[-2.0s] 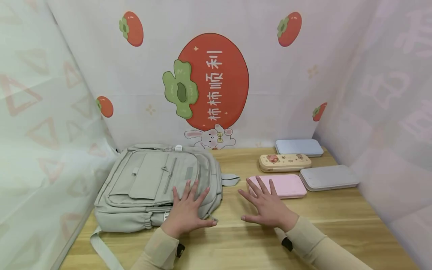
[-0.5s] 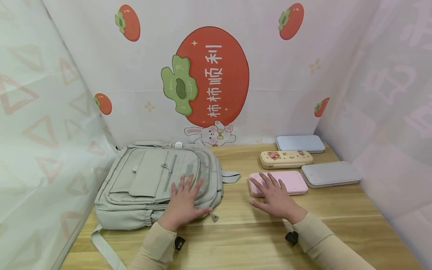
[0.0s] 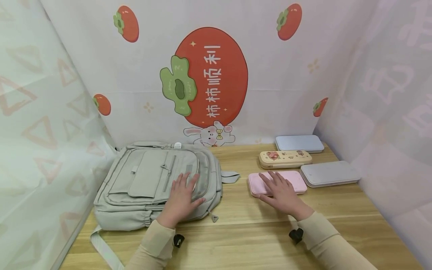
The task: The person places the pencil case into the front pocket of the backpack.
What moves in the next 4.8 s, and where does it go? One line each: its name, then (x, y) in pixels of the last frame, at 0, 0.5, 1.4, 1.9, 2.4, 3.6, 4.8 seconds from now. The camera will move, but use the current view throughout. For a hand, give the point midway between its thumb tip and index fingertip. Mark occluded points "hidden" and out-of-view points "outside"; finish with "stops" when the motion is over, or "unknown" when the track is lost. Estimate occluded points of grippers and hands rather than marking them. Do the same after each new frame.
left hand: (200, 187) (196, 182) (195, 176) (197, 177) unknown
right hand: (260, 186) (272, 180) (297, 177) (298, 178) (296, 184) (296, 183) (297, 180)

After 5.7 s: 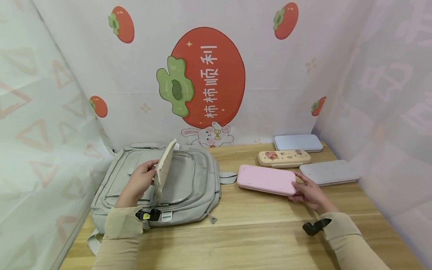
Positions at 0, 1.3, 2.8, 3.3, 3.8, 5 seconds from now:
pink pencil case: (267, 180) (252, 174) (231, 172) (225, 173) (220, 174) (204, 177)
left hand: (157, 164) (149, 163) (144, 163) (144, 163) (144, 163) (140, 163)
right hand: (295, 179) (280, 171) (258, 168) (252, 168) (248, 169) (231, 171)

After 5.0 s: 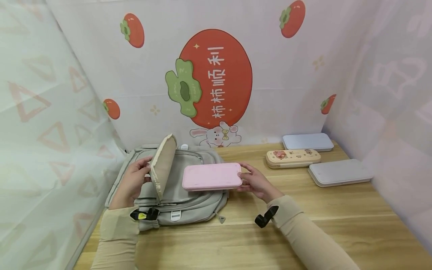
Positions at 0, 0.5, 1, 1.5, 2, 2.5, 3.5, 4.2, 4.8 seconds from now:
pink pencil case: (212, 176) (207, 178) (201, 180) (197, 180) (195, 180) (187, 180) (183, 181) (180, 182) (180, 182)
right hand: (238, 170) (233, 171) (226, 173) (222, 174) (219, 174) (208, 173) (201, 177) (197, 178) (195, 179)

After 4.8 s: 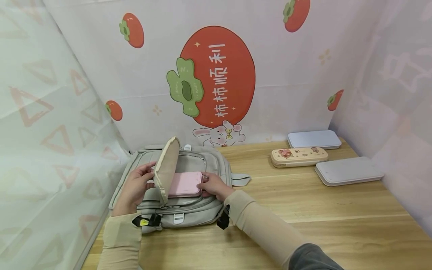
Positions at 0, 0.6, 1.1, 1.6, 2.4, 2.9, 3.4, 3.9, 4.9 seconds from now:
right hand: (198, 180) (199, 182) (202, 181) (209, 177) (221, 174) (230, 171) (241, 168) (250, 165) (269, 163)

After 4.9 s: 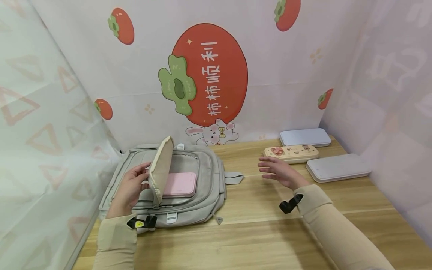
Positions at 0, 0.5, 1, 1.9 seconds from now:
right hand: (262, 161) (275, 159) (285, 159) (308, 157)

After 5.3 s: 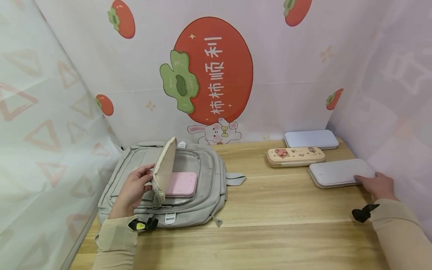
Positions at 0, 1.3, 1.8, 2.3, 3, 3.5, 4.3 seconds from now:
light grey pencil case: (342, 173) hidden hidden hidden (310, 182) (308, 178) (303, 174)
left hand: (153, 169) (153, 163) (154, 163) (154, 163) (153, 163) (152, 163) (147, 161)

